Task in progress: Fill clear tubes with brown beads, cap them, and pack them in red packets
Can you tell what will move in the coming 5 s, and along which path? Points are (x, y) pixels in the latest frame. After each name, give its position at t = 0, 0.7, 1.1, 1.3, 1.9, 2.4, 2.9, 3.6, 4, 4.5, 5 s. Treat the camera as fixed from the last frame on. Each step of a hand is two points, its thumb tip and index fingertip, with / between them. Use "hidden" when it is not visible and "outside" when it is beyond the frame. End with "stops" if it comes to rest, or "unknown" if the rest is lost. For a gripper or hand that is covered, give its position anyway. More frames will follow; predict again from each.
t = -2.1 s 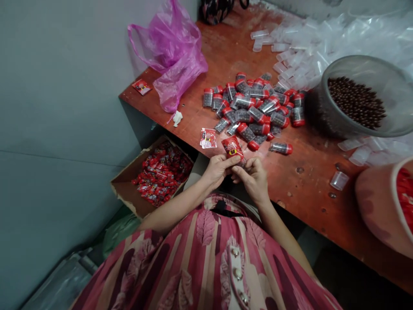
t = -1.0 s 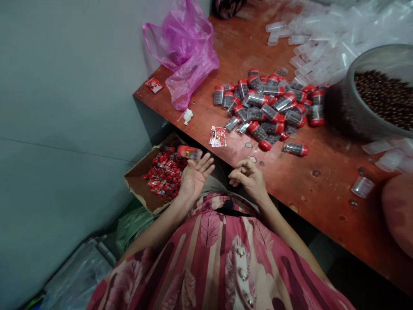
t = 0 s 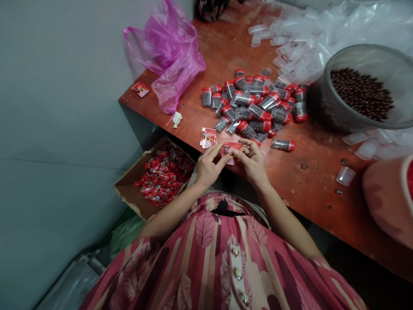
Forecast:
red-capped tube of brown beads: (283, 146) (281, 143) (272, 147) (256, 157) (233, 162) (232, 159) (229, 158) (226, 161) (225, 161) (220, 163) hidden
red printed packet: (231, 152) (233, 155) (222, 153) (218, 153) (224, 146) (228, 148) (225, 148) (221, 149) (222, 153) (218, 157) hidden
left hand: (229, 155)/(228, 146) (234, 153)/(229, 159) (225, 146)/(222, 153) (220, 143)/(220, 149) (230, 149)/(229, 155) (236, 156)/(234, 159) (234, 157)/(233, 165) (230, 157)/(230, 164) (231, 161)/(232, 170) (230, 165)/(229, 170) (189, 153)/(192, 150)
right hand: (233, 150)/(239, 142) (277, 141)/(280, 135) (267, 151)/(273, 147) (252, 162)/(254, 159) (232, 170)/(236, 170) (232, 171)/(236, 170) (230, 171)/(234, 170) (228, 171)/(231, 173) (226, 174)/(229, 176) (226, 173)/(230, 172) (224, 166)/(225, 171)

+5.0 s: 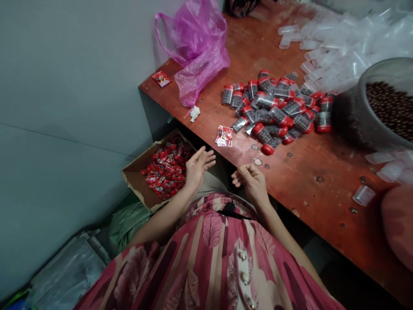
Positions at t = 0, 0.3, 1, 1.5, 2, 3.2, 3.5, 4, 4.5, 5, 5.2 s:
red-capped tube of brown beads: (271, 145) (271, 145) (271, 145) (272, 147) (251, 162) (251, 161) (250, 159) (250, 161) (249, 161) (243, 162) (237, 157)
red printed packet: (225, 136) (225, 136) (248, 150) (240, 153) (243, 146) (245, 146) (246, 146) (246, 150) (247, 151) (241, 154) (234, 148)
left hand: (206, 149)/(207, 146) (227, 138)/(226, 131) (245, 154)/(244, 147) (246, 152)/(238, 158) (242, 141)/(239, 146) (256, 154)/(251, 158) (255, 154)/(250, 158) (255, 158)/(252, 163) (255, 162)/(254, 168) (249, 163)/(246, 164) (239, 157)/(239, 163)
right hand: (239, 167)/(239, 172) (239, 168)/(239, 172) (248, 152)/(252, 146) (279, 147)/(271, 139) (255, 169)/(254, 164) (254, 167)/(258, 167) (252, 168)/(257, 168) (254, 170)/(256, 170) (252, 171)/(255, 171) (246, 171)/(248, 168) (243, 169)/(245, 167)

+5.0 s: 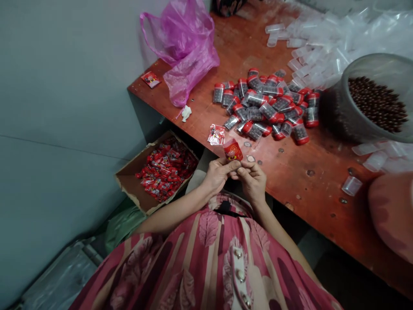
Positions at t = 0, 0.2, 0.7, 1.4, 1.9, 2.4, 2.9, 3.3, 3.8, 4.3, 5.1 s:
red-capped tube of brown beads: (235, 159) (228, 155) (224, 157) hidden hidden hidden hidden hidden hidden hidden hidden
red printed packet: (233, 152) (225, 146) (221, 150) hidden hidden hidden hidden hidden hidden hidden hidden
red-capped tube of brown beads: (252, 130) (252, 130) (252, 130) (252, 130) (252, 130) (252, 130) (252, 130) (250, 128) (238, 159) (239, 152) (237, 152)
red printed packet: (216, 134) (216, 134) (216, 134) (218, 135) (220, 137) (221, 138) (228, 146) (224, 151) (227, 144) (235, 140) (234, 142)
left hand: (240, 160)/(238, 162) (230, 154)/(231, 160) (226, 161)/(227, 162) (219, 134)/(220, 132) (218, 133)/(218, 130) (219, 131)/(220, 129) (232, 147)/(228, 150) (231, 149)/(227, 154) (226, 139)/(225, 143) (242, 143)/(239, 146) (243, 150)/(241, 153)
right hand: (239, 169)/(241, 165) (236, 167)/(238, 165) (229, 163)/(233, 162) (237, 160)/(237, 162) (234, 151)/(235, 152) (233, 144)/(234, 145) (232, 143)/(235, 136) (250, 134)/(252, 127) (240, 162)/(238, 158) (241, 161)/(246, 154) (241, 164)/(247, 158)

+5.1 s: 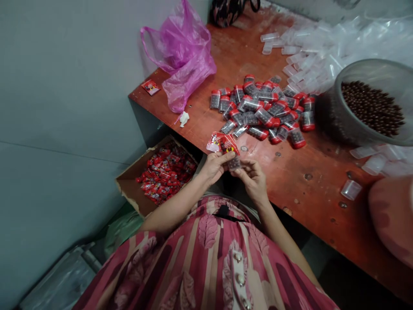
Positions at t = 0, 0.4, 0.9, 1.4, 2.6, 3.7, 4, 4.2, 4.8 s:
red-capped tube of brown beads: (232, 157) (191, 150) hidden hidden hidden hidden hidden hidden hidden
red printed packet: (229, 147) (189, 150) hidden hidden hidden hidden hidden hidden hidden
red-capped tube of brown beads: hidden hidden hidden hidden hidden (232, 153) (234, 154) (232, 155) (224, 158)
red printed packet: (215, 141) (215, 141) (217, 141) (229, 140) (218, 145) (224, 136) (227, 138) (225, 141) (220, 152)
left hand: (238, 155)/(237, 158) (195, 155)/(207, 155) (219, 144)/(220, 138) (227, 149)/(226, 139) (213, 138)/(214, 142) (232, 143)/(230, 149) (235, 148)/(236, 149) (234, 150)/(234, 152) (226, 164)/(226, 168)
right hand: (237, 168)/(243, 162) (234, 165)/(240, 161) (234, 160)/(235, 161) (230, 143)/(236, 137) unknown

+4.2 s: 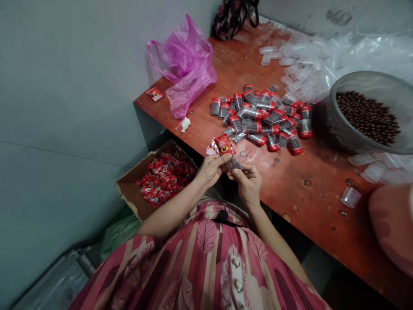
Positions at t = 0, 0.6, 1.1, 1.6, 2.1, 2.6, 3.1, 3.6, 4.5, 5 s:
red printed packet: (225, 146) (219, 157) hidden hidden hidden hidden hidden hidden hidden hidden
red-capped tube of brown beads: (294, 144) (294, 144) (294, 144) (294, 144) (290, 143) (288, 157) (255, 165) (237, 164) (237, 161) (229, 159)
red printed packet: (212, 147) (212, 147) (219, 150) (228, 149) (233, 156) (229, 159) (225, 152) (231, 148) (235, 148) (227, 147)
left hand: (233, 155)/(233, 158) (225, 169)/(225, 172) (223, 159)/(220, 149) (228, 158)/(228, 148) (233, 158)/(230, 161) (232, 155)/(230, 157) (224, 147)/(224, 150) (231, 148)/(231, 153) (240, 157)/(238, 162) (236, 155)/(235, 159)
right hand: (235, 169)/(239, 167) (222, 175)/(232, 170) (235, 160)/(239, 165) (234, 151)/(239, 145) (276, 143)/(271, 136) (299, 161)/(295, 151) (254, 171)/(258, 168) (237, 171)/(242, 168) (238, 170)/(243, 167) (231, 171)/(235, 162)

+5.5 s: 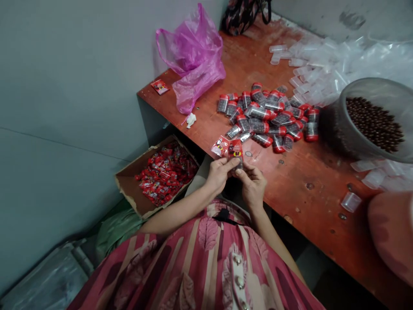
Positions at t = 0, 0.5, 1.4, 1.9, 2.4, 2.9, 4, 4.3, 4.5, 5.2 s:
red-capped tube of brown beads: (236, 158) (189, 157) hidden hidden hidden hidden hidden hidden hidden hidden
red printed packet: (236, 151) (187, 155) hidden hidden hidden hidden hidden hidden hidden hidden
red-capped tube of brown beads: hidden hidden hidden hidden hidden (258, 146) (246, 158) (246, 160) (246, 159) (237, 156)
red printed packet: (221, 146) (221, 146) (223, 144) (239, 154) (229, 150) (223, 144) (238, 143) (240, 146) (240, 146) (234, 145)
left hand: (239, 158)/(238, 160) (192, 159)/(204, 160) (222, 144)/(225, 144) (239, 157)/(236, 160) (232, 150)/(229, 154) (222, 141)/(222, 145) (248, 151)/(246, 153) (249, 157)/(244, 161) (248, 153)/(245, 158) (242, 153)/(238, 157)
right hand: (237, 169)/(241, 163) (224, 168)/(229, 163) (235, 157)/(237, 157) (241, 152)/(244, 145) (251, 124)/(264, 124) (255, 152)/(261, 138) (243, 167)/(250, 156) (243, 168)/(251, 159) (243, 166)/(250, 158) (242, 169)/(245, 157)

